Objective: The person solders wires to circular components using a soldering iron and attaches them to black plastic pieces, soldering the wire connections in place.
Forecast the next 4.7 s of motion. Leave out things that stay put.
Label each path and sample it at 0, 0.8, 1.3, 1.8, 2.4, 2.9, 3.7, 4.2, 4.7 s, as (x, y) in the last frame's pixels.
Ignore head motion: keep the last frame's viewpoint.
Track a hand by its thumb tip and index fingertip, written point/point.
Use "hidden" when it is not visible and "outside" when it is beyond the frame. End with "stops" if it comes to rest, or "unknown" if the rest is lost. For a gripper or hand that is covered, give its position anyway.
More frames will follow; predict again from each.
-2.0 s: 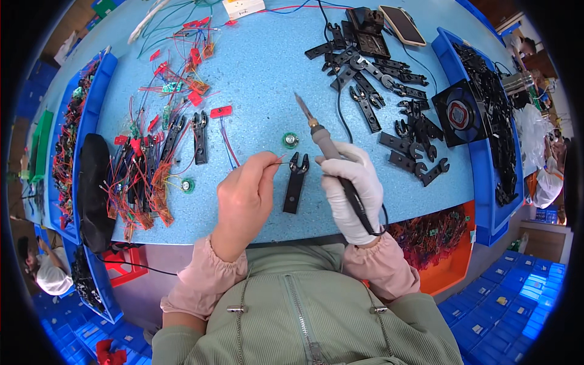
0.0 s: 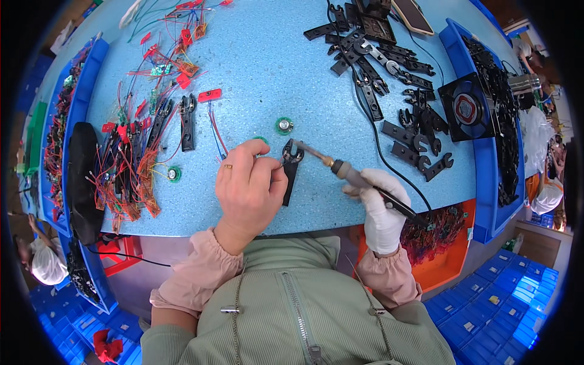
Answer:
soldering iron: (358, 179) (290, 132) (293, 130) (296, 127) (300, 125) (312, 126) (355, 183) (361, 200) (357, 197)
black forked plastic piece: (289, 172) (287, 177) (288, 177) (289, 175) (290, 172) (296, 156) stops
right hand: (350, 197)/(357, 174) (296, 166)/(276, 135) (294, 162)/(277, 131) unknown

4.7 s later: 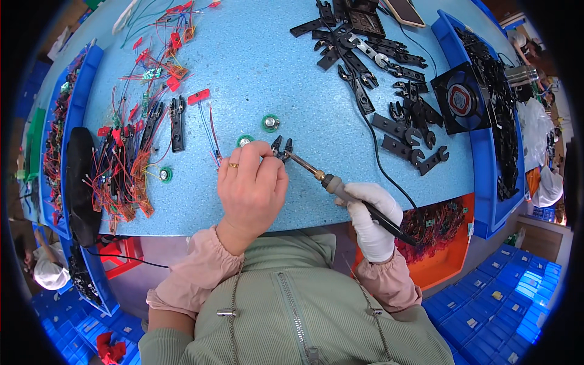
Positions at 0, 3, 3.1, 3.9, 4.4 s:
soldering iron: (348, 193) (375, 146) (377, 142) (313, 50) (305, 70)
black forked plastic piece: (281, 155) (283, 156) (283, 157) (184, 152) (178, 153)
wire harness with red tab and round speaker: (216, 153) (217, 149) (217, 148) (176, 152) (160, 177)
bunch of black forked plastic pieces: (339, 47) (339, 47) (339, 47) (344, 45) (342, 69)
left hand: (271, 164)/(275, 166) (274, 168)/(277, 152) (275, 169)/(277, 151) (186, 175)/(177, 159) (272, 138)/(271, 119)
right hand: (348, 207)/(344, 190) (360, 169)/(363, 146) (361, 164)/(365, 139) (321, 79)/(296, 46) (310, 113)/(285, 68)

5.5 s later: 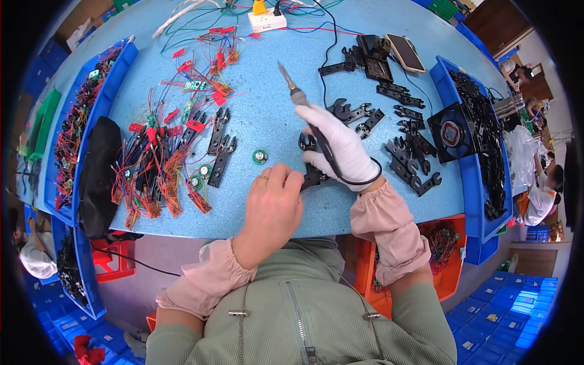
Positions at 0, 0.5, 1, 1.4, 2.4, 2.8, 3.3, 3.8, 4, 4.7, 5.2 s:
soldering iron: (308, 112) (331, 105) (330, 111) (325, 111) (328, 114) (327, 114) (260, 128) (230, 145) (226, 150) (230, 144) (222, 149)
black forked plastic piece: (312, 173) (297, 172) stops
wire harness with red tab and circuit board: (221, 89) (221, 89) (224, 94) (225, 97) (247, 133) (259, 154) (255, 163) (247, 178) (242, 181) (242, 179) (239, 182)
left hand: (293, 194)/(296, 184) (296, 195)/(295, 175) (222, 78)/(211, 80) (222, 75)/(219, 76) outside (258, 177)/(260, 177) (242, 188)/(243, 181) (250, 208)/(254, 204) (250, 212)/(255, 207) (247, 208)/(249, 204) (247, 210)/(251, 205)
right hand: (321, 144)/(301, 107) (326, 142)/(321, 104) (322, 132)/(322, 107) (322, 134)/(320, 109) (324, 134)/(322, 108) (323, 143)/(319, 112) (273, 165)/(248, 124) (249, 175)/(219, 148) (246, 180)/(216, 154) (253, 177)/(219, 146) (244, 180)/(208, 153)

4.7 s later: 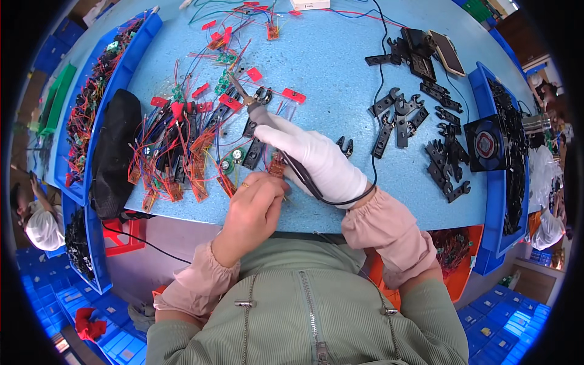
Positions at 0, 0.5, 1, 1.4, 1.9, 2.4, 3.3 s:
soldering iron: (268, 127) (258, 132) (314, 124) (323, 122) (317, 113) (316, 117) (378, 183)
wire harness with red tab and circuit board: (276, 165) (272, 168) (274, 165) (273, 157) (272, 144) (282, 121) (280, 120)
left hand: (279, 196)/(282, 193) (278, 199)/(284, 193) (272, 195)/(277, 185) (278, 189)/(285, 182) (287, 171)/(292, 168) (287, 155)/(291, 152) (293, 154)/(297, 155)
right hand: (289, 164)/(257, 129) (279, 166)/(244, 136) (324, 168)/(300, 124) (327, 172)/(312, 125) (323, 157)/(308, 110) (322, 159)/(306, 113) (387, 190)/(381, 174)

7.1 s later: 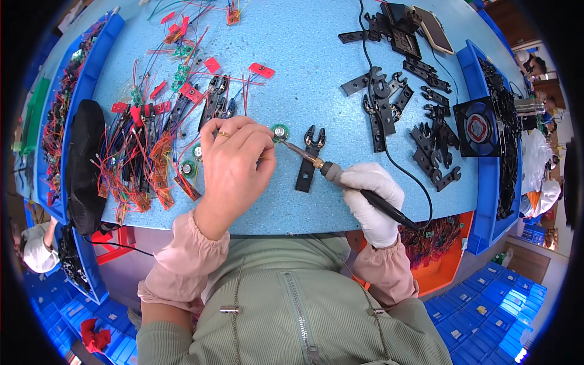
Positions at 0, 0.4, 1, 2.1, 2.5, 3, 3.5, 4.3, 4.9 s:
soldering iron: (345, 180) (353, 173) (294, 109) (333, 157) (328, 193) (327, 195) (330, 191) (334, 187) (334, 186)
wire harness with red tab and circuit board: (245, 111) (246, 121) (249, 137) (257, 111) (258, 109) (258, 108) (258, 108) (258, 110) (256, 124)
right hand: (344, 195)/(339, 183) (347, 189)/(347, 175) (295, 142)/(279, 113) (321, 178)/(326, 154) (318, 203)/(322, 190) (317, 202)/(320, 189) (322, 200)/(324, 187) (324, 200)/(328, 187) (324, 199)/(329, 184)

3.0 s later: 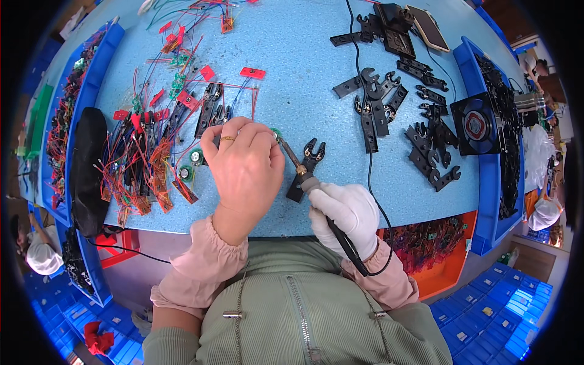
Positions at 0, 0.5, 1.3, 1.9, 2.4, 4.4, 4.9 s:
wire harness with red tab and circuit board: (252, 114) (252, 114) (252, 116) (250, 130) (247, 137) (256, 117) hidden
left hand: (268, 145)/(271, 144) (268, 144)/(271, 143) (260, 147)/(262, 141) (260, 161)/(263, 148) (258, 161)/(262, 161) (263, 148)/(266, 152) unknown

